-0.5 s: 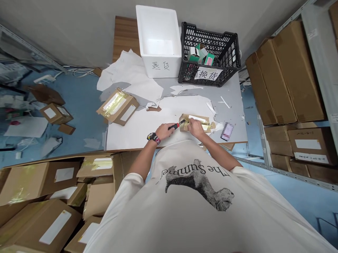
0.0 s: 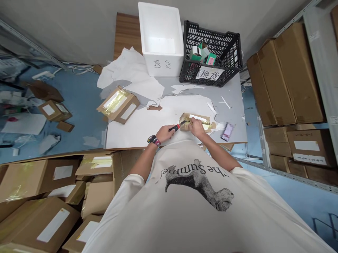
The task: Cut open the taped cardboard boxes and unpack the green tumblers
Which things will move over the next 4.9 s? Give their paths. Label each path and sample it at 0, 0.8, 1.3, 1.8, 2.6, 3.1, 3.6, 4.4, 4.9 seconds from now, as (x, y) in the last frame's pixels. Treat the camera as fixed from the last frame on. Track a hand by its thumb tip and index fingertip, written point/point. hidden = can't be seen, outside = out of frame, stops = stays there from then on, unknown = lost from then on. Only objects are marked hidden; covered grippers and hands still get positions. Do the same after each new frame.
red and black utility knife: (176, 127) (180, 126) (163, 127) (174, 128) (178, 123) (167, 121) (159, 126) stops
left hand: (174, 130)/(178, 127) (177, 130)/(180, 128) (161, 128)/(162, 124) (174, 133)/(175, 126) (177, 127)/(180, 121) (166, 125)/(166, 118) (175, 123)/(179, 120) (186, 131)/(188, 124) (181, 114)/(179, 116)
right hand: (190, 125)/(189, 124) (190, 124)/(190, 125) (191, 123)/(188, 115) (191, 119)/(187, 114) (191, 119)/(188, 115) (190, 120)/(187, 115) (203, 126)/(202, 124) (199, 129)/(200, 125) (207, 123)/(206, 122)

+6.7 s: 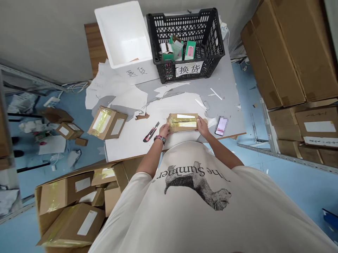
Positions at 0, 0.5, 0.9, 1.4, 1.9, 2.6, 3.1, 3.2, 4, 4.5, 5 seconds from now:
small taped cardboard box: (183, 122) (179, 123) (179, 121) (179, 120) (179, 125) (180, 126) (179, 124) (179, 124) (176, 114) (174, 106) (177, 114)
green product carton: (179, 124) (179, 124) (179, 124) (179, 124) (179, 124) (180, 124) (181, 124) (182, 123) (172, 113) (165, 117) (181, 134)
left hand: (170, 120)/(169, 123) (175, 133)/(178, 131) (175, 129)/(179, 127) (172, 134)/(175, 126) (172, 137)/(175, 132) (173, 135)/(171, 125) (175, 128)/(175, 121) (174, 129)/(174, 121) (162, 114)/(161, 107) (152, 117)/(147, 107) (182, 135)/(181, 124)
right hand: (196, 118)/(196, 116) (185, 125)/(180, 117) (187, 114)/(182, 109) (184, 128)/(183, 125) (183, 135)/(182, 132) (187, 133)/(188, 117) (186, 133)/(187, 115) (186, 133)/(186, 116) (183, 124)/(186, 107) (182, 120)/(184, 107) (185, 131)/(183, 125)

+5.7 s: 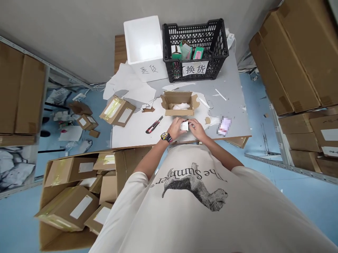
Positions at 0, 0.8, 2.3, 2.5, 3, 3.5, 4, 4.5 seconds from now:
pale blue-green tumbler: hidden hidden (185, 125) (184, 124) (187, 108) (186, 106) (188, 107) (186, 108)
left hand: (186, 131)/(186, 122) (185, 134)/(184, 131) (186, 131)/(185, 118) (185, 131)/(185, 119) (184, 125)/(180, 111) (180, 108)/(194, 105) (184, 107)/(192, 108) (183, 110)/(188, 107)
right hand: (190, 125)/(185, 122) (188, 125)/(188, 125) (188, 127)/(182, 123) (185, 129)/(180, 122) (192, 96)/(190, 86) (191, 87)/(185, 82) (189, 93)/(182, 94) (187, 99)/(185, 95)

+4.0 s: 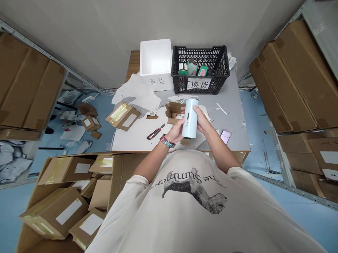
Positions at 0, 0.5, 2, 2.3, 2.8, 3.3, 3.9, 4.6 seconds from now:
green product carton: (186, 141) (186, 141) (184, 138) (184, 135) (184, 137) (185, 135) stops
pale blue-green tumbler: (191, 118) (188, 119) (192, 129) (198, 125) (196, 129) (196, 126) (198, 128) (189, 130)
left hand: (187, 118)/(194, 119) (185, 120)/(190, 118) (183, 140)/(183, 131) (183, 138)/(184, 130) (182, 138)/(186, 132) (184, 135)/(185, 130) (183, 135)/(183, 133) (180, 133)/(181, 129)
right hand: (192, 106)/(186, 106) (190, 111)/(189, 107) (194, 130)/(196, 120) (203, 127)/(206, 117) (199, 131)/(202, 120) (201, 130)/(203, 119) (202, 131)/(204, 120) (189, 133)/(187, 123)

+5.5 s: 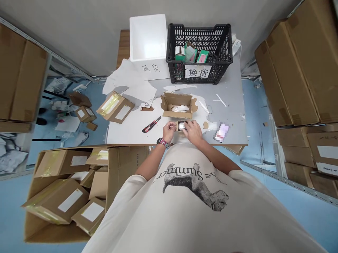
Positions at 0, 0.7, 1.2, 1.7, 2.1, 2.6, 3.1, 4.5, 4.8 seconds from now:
green product carton: (182, 128) (182, 128) (182, 128) (182, 128) (182, 129) (183, 129) (184, 131) (213, 43) (212, 56)
left hand: (175, 127)/(175, 125) (180, 128)/(179, 123) (179, 128)/(178, 124) (177, 129)/(181, 124) (179, 130)/(179, 125) (184, 128)/(181, 125) (180, 138)/(181, 125) (209, 55)/(212, 36) (206, 65)/(210, 56)
right hand: (183, 128)/(182, 124) (183, 133)/(187, 123) (191, 125)/(188, 123) (182, 132)/(185, 118) (183, 134)/(182, 121) (182, 137)/(182, 125) (184, 137)/(186, 123) (209, 49)/(214, 37) (210, 64)/(211, 58)

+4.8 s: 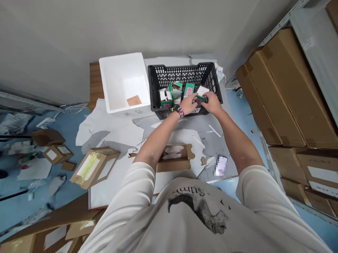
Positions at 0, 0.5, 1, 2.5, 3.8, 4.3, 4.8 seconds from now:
small taped cardboard box: (174, 157) (174, 157) (176, 163) (186, 156) (270, 229) (263, 252) (263, 252)
left hand: (197, 104)/(199, 94) (157, 159)/(149, 148) (167, 172)/(162, 155) unknown
right hand: (200, 102)/(201, 95) (190, 154)/(193, 144) (188, 162)/(187, 159) (198, 166)/(195, 165) outside outside (269, 245)/(261, 228)

